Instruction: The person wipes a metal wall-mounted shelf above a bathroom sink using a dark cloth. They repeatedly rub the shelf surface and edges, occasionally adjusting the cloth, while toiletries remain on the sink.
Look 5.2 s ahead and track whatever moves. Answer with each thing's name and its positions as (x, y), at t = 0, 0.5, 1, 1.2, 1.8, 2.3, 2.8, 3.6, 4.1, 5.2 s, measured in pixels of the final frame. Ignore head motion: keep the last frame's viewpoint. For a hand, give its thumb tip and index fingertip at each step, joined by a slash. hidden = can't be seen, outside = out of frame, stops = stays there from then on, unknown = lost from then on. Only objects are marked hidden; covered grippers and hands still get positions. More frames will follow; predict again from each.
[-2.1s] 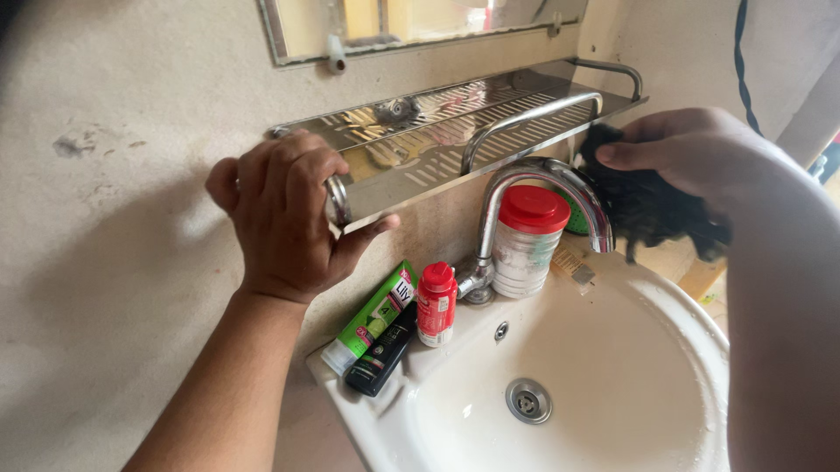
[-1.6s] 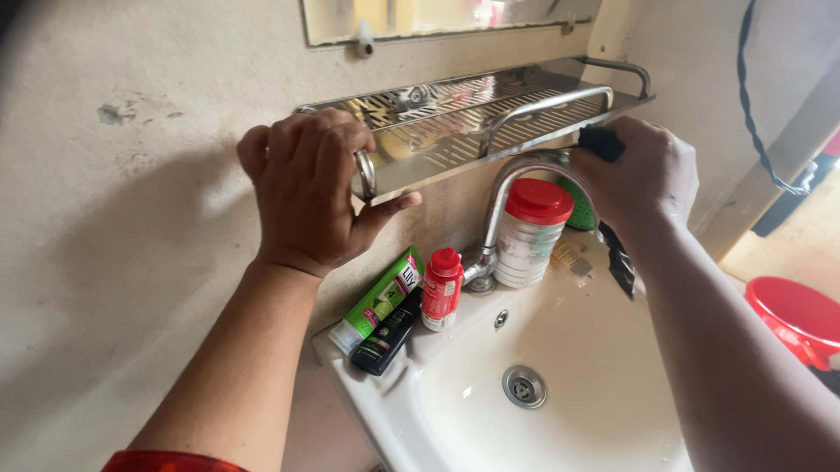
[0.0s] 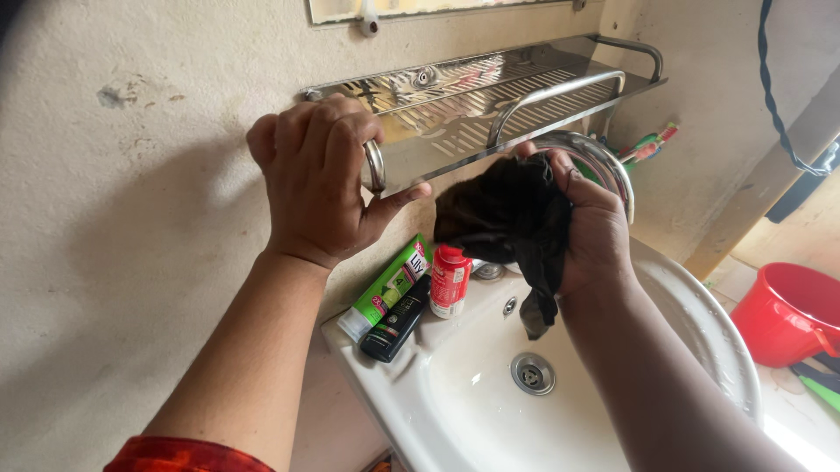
dark cloth: (509, 223) (495, 261) (517, 219) (520, 265) (560, 222) (473, 192) (439, 202) (407, 201) (468, 171) (412, 221)
left hand: (437, 182)/(378, 133) (432, 185)/(374, 134) (437, 183)/(375, 136) (437, 186)/(377, 135) (435, 184)/(374, 132) (430, 187)/(375, 129) (432, 186)/(375, 128) (423, 197)/(374, 144) (397, 164)/(373, 152) (324, 118)/(378, 143)
right hand: (559, 161)/(548, 157) (498, 181)/(492, 177) (586, 158)/(575, 155) (531, 191)/(524, 201) (629, 193)/(587, 173) (523, 150)/(474, 126) (463, 155)/(430, 138) (446, 151)/(416, 127) (500, 128)/(474, 105) (423, 160)/(391, 154)

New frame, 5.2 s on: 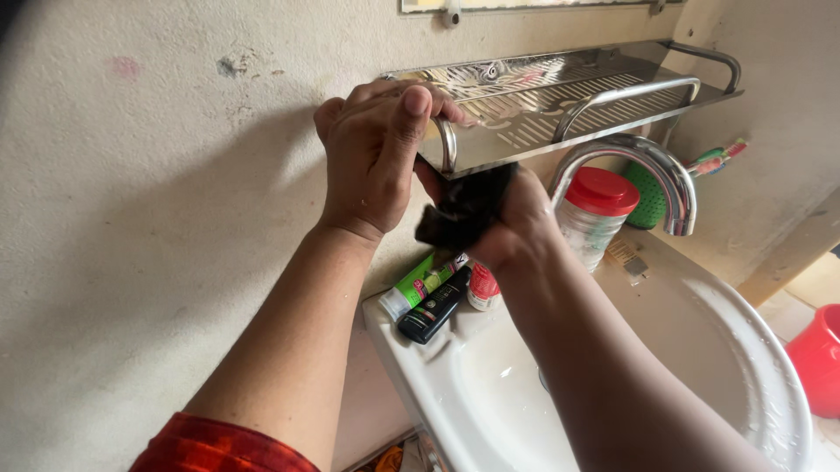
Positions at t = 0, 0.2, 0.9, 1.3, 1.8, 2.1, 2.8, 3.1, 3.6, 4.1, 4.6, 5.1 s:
dark cloth: (466, 207) (511, 241) (414, 91) (438, 121) (395, 84) (433, 122) (426, 108) (539, 165) (441, 236) (434, 180) (448, 202) (431, 198)
left hand: (418, 93)/(454, 125) (424, 96)/(457, 127) (240, 92)/(331, 91) (225, 87)/(325, 103) (276, 122)/(354, 142) (260, 136)/(341, 156) (305, 137)/(370, 162) (364, 162)/(397, 183) (371, 201)/(403, 210) (383, 110)/(394, 122) (439, 137)/(441, 144) (409, 124)/(402, 127)
right hand: (484, 146)/(454, 137) (538, 192)/(497, 183) (410, 97)/(408, 78) (441, 140)/(436, 114) (392, 89)/(400, 71) (435, 142)/(428, 108) (423, 119)/(423, 97) (505, 198)/(506, 153) (443, 283)/(475, 225) (455, 287)/(468, 248) (481, 269)/(490, 239) (496, 254)/(503, 243)

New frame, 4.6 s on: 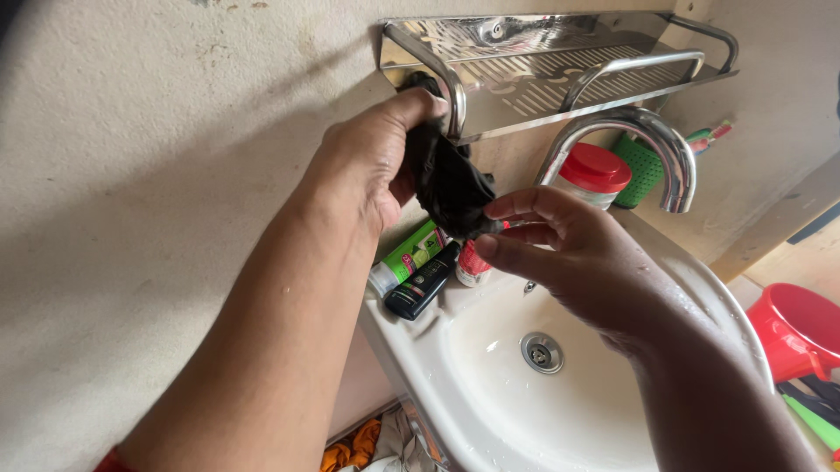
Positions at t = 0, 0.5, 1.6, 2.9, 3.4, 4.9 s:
dark cloth: (446, 173) (426, 168) (434, 176) (410, 214) (406, 234) (413, 252)
left hand: (442, 99)/(442, 108) (407, 84)/(398, 88) (417, 85)/(411, 104) (343, 83)/(396, 102) (330, 134)/(362, 150) (440, 160)/(451, 134)
right hand: (481, 247)/(488, 216) (497, 231)/(502, 220) (613, 142)/(621, 130) (474, 204)/(469, 179) (474, 208)/(476, 197) (547, 137)/(485, 120)

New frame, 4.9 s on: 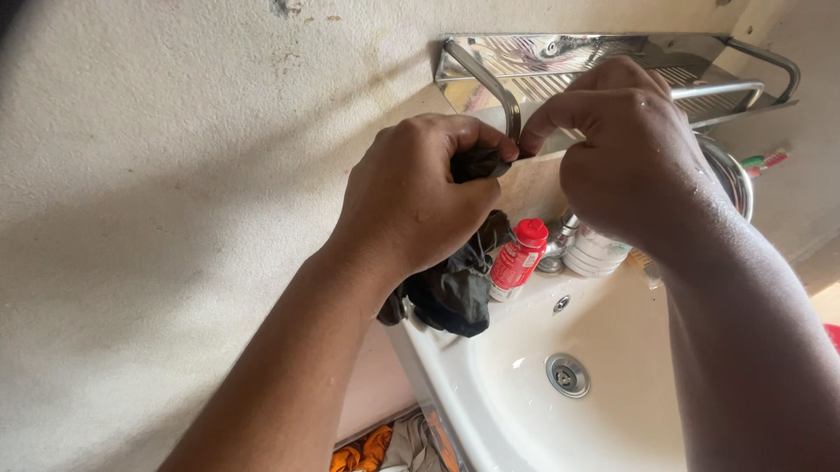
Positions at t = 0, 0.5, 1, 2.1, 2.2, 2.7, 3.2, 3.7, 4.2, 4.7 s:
dark cloth: (457, 269) (454, 270) (437, 294) (459, 257) (476, 251) (469, 271) (445, 292) (402, 275) (409, 241) (432, 265)
left hand: (492, 180)/(504, 154) (481, 174)/(501, 153) (489, 186)/(503, 171) (517, 155)/(528, 121) (513, 139)/(525, 105) (517, 157)/(529, 114) (502, 175)/(500, 157) (430, 168)/(442, 165) (403, 117)/(420, 106) (419, 167)/(429, 163)
right hand: (600, 162)/(537, 142) (592, 168)/(537, 145) (583, 179)/(535, 153) (585, 170)/(575, 124) (581, 173)/(570, 124) (591, 174)/(531, 135) (589, 173)/(534, 149) (576, 173)/(536, 133) (586, 120)/(586, 88) (664, 206)/(649, 194)

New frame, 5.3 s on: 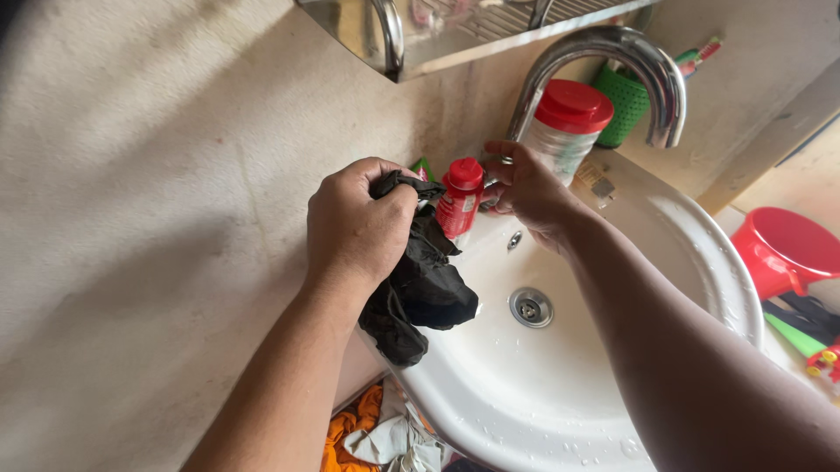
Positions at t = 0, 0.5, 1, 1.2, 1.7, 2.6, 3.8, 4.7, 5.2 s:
dark cloth: (417, 275) (447, 275) (453, 278) (441, 273) (373, 255) (355, 89) (464, 232) (547, 207) (532, 145)
left hand: (403, 190)/(413, 186) (438, 188)/(448, 184) (444, 195)/(454, 189) (427, 184)/(434, 179) (334, 163)/(353, 150) (345, 93)/(361, 66) (427, 152)/(446, 173) (481, 167)/(469, 150) outside/(339, 28)
right hand: (496, 212)/(488, 148) (588, 216)/(575, 204) (571, 218)/(556, 214) (508, 217)/(502, 203) (493, 163)/(473, 161) (519, 157)/(519, 149) (463, 194)/(448, 182) outside/(577, 31) (552, 73)/(499, 15)

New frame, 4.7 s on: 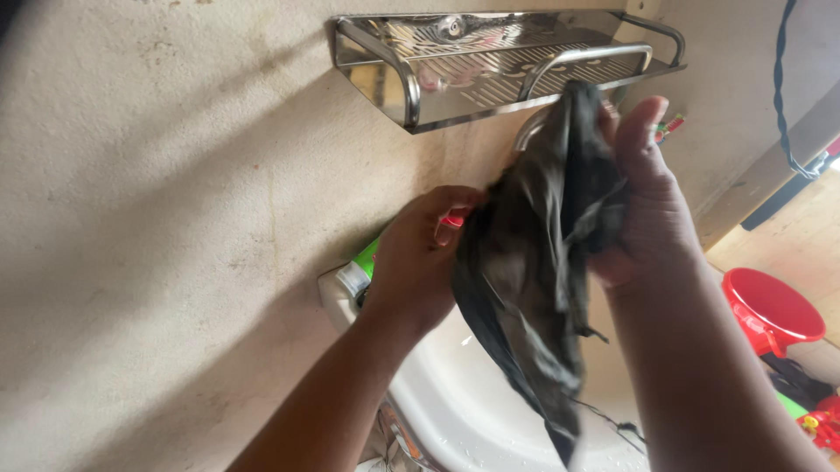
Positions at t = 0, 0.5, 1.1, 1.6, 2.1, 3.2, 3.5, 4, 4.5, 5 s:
dark cloth: (541, 249) (529, 197) (505, 195) (480, 234) (492, 223) (651, 187) (594, 210) (566, 213) (535, 192) (575, 205)
left hand: (486, 213)/(477, 198) (416, 73)/(376, 96) (425, 79)/(320, 64) (425, 81)/(326, 64) (406, 85)/(320, 76) (410, 77)/(312, 69) (411, 77)/(309, 66) (411, 80)/(310, 73) (402, 68)/(301, 62) (411, 78)/(308, 63)
right hand: (631, 95)/(566, 113) (547, 140)/(505, 92) (556, 112)/(540, 54) (491, 148)/(440, 117) (524, 139)/(490, 97) (641, 111)/(619, 78) (592, 124)/(556, 91) (580, 142)/(532, 98) (549, 127)/(525, 92) (589, 126)/(558, 86)

